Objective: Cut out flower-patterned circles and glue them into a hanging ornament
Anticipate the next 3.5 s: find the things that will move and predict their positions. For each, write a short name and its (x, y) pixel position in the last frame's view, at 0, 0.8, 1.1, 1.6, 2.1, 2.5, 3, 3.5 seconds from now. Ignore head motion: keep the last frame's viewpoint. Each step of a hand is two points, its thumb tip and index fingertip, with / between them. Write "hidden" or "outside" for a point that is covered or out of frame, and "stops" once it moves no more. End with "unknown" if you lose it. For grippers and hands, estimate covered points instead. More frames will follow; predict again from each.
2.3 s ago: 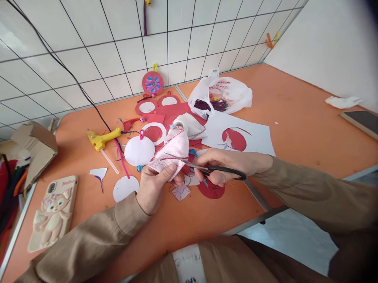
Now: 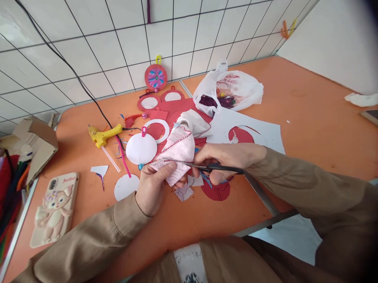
black-handled scissors: (204, 167) (204, 165) (201, 165) (194, 163) (194, 166) stops
left hand: (180, 162)/(180, 171) (173, 158)/(173, 159) (171, 156)/(171, 154) (174, 157)/(169, 164) (175, 162)/(169, 168) (174, 163)/(165, 169) (176, 162)/(161, 172) (179, 159)/(164, 177)
right hand: (215, 195)/(201, 179) (217, 189)/(202, 176) (221, 192)/(195, 177) (204, 182)/(187, 174) (203, 193)/(185, 175) (198, 197)/(192, 177) (198, 185)/(196, 177) (202, 185)/(195, 177)

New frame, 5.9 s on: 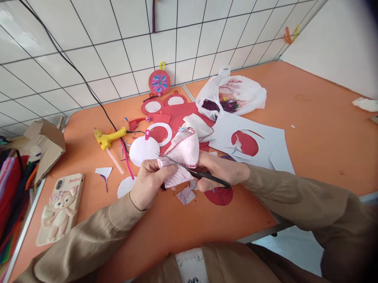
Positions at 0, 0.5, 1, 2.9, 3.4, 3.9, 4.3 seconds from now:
black-handled scissors: (196, 173) hidden hidden hidden (195, 176) (196, 176) (198, 151)
large pink patterned cloth: (185, 144) (186, 143) (186, 143) (185, 143) (186, 142) (186, 142) (187, 133)
left hand: (179, 166)/(175, 182) (176, 164)/(175, 180) (181, 167)/(178, 185) (177, 165)/(169, 180) (175, 164)/(172, 177) (177, 166)/(174, 181) (167, 154)/(163, 166)

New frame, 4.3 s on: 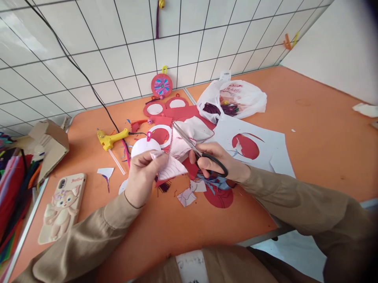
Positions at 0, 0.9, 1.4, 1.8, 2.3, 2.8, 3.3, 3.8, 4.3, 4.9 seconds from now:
black-handled scissors: (200, 153) (240, 90) (220, 106) (208, 134) (192, 143) (190, 144) (189, 142) (192, 159) stops
large pink patterned cloth: (189, 135) (218, 127) (220, 142) (231, 138) stops
small pink patterned fabric piece: (170, 167) (181, 178) (179, 169) (160, 181) (174, 189) (178, 198) (182, 200) (183, 205) (182, 201) (181, 199)
left hand: (168, 156)/(165, 168) (184, 166)/(181, 172) (179, 156)/(170, 169) (159, 168)/(154, 181) (170, 181)/(167, 189) (175, 193)/(172, 198) (184, 201)/(179, 197) (192, 208)/(185, 202) (179, 193)/(183, 205) (179, 190)/(179, 202)
right hand: (194, 163)/(195, 165) (223, 95)/(238, 111) (205, 119)/(211, 116) (204, 144)/(209, 136) (191, 154)/(194, 143) (188, 150)/(195, 145) (193, 148)/(193, 144) (176, 201)/(176, 193) (176, 190)/(181, 188) (175, 188)/(180, 187)

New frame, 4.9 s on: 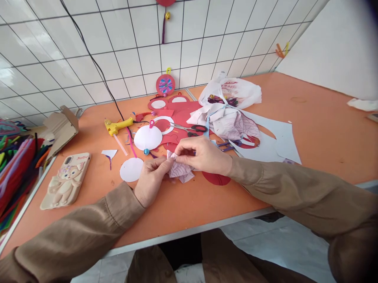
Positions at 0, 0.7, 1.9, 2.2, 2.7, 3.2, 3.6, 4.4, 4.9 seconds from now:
small pink patterned fabric piece: (179, 167) (184, 154) (182, 176) (182, 169) (178, 163) (178, 168) (180, 169) (177, 156) (175, 149)
left hand: (177, 156)/(177, 173) (179, 157)/(178, 154) (185, 162)/(182, 167) (186, 163)/(182, 167) (177, 157)/(177, 159) (174, 157)/(174, 153) (175, 153)/(175, 156) (176, 155)/(169, 138) (176, 159)/(173, 151)
right hand: (173, 157)/(178, 158) (179, 142)/(185, 142) (176, 163)/(180, 160) (178, 159)/(181, 155) (178, 157)/(184, 155) (187, 156)/(178, 161) (187, 156)/(178, 164) (180, 147)/(180, 133) (180, 153)/(176, 149)

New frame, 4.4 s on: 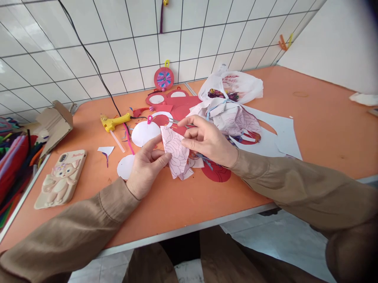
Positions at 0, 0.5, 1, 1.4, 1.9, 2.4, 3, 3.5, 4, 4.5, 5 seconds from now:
black-handled scissors: (180, 123) (180, 123) (180, 123) (180, 123) (180, 123) (180, 123) (180, 123) (189, 126) (189, 126) (187, 113) (185, 146)
small pink patterned fabric piece: (176, 153) (174, 145) (171, 147) (176, 140) (173, 150) (176, 155) (184, 161) (179, 160) (177, 156) (175, 154) (171, 151)
left hand: (175, 152)/(168, 134) (175, 156)/(171, 147) (169, 153)/(168, 148) (175, 150)/(171, 166) (178, 152)/(174, 156) (187, 165)/(180, 163) (188, 164)/(181, 162) (181, 155)/(173, 160) (179, 153)/(171, 158) (176, 152)/(167, 156) (175, 151)/(164, 153)
right hand: (179, 143)/(179, 129) (179, 150)/(175, 145) (178, 144)/(172, 147) (188, 131)/(181, 136) (184, 160)/(176, 156) (173, 158)/(177, 154) (174, 154)/(182, 155) (200, 127)/(196, 130) (200, 126)/(191, 125) (195, 121)/(188, 112) (180, 164)/(176, 138)

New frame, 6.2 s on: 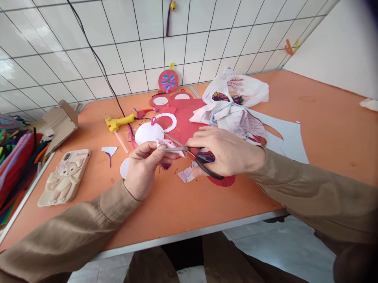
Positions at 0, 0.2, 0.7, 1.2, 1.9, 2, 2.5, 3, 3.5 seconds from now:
black-handled scissors: (189, 150) (190, 152) (190, 152) (190, 153) (193, 157) (193, 158) (190, 157) (193, 160) (194, 160)
small pink patterned fabric piece: (170, 148) (171, 147) (172, 149) (172, 149) (173, 155) (174, 156) (173, 157) (171, 159) (173, 161)
left hand: (171, 146)/(164, 150) (170, 145)/(167, 152) (172, 147)/(168, 150) (172, 147)/(170, 151) (175, 151)/(169, 156) (177, 153)/(171, 155) (177, 152)/(171, 154) (177, 153)/(166, 159) (175, 151)/(170, 160)
right hand: (188, 174)/(199, 158) (186, 174)/(195, 160) (187, 170)/(199, 161) (187, 171)/(205, 158) (190, 176)/(201, 166) (189, 179)/(200, 167) (186, 179)/(202, 165) stops

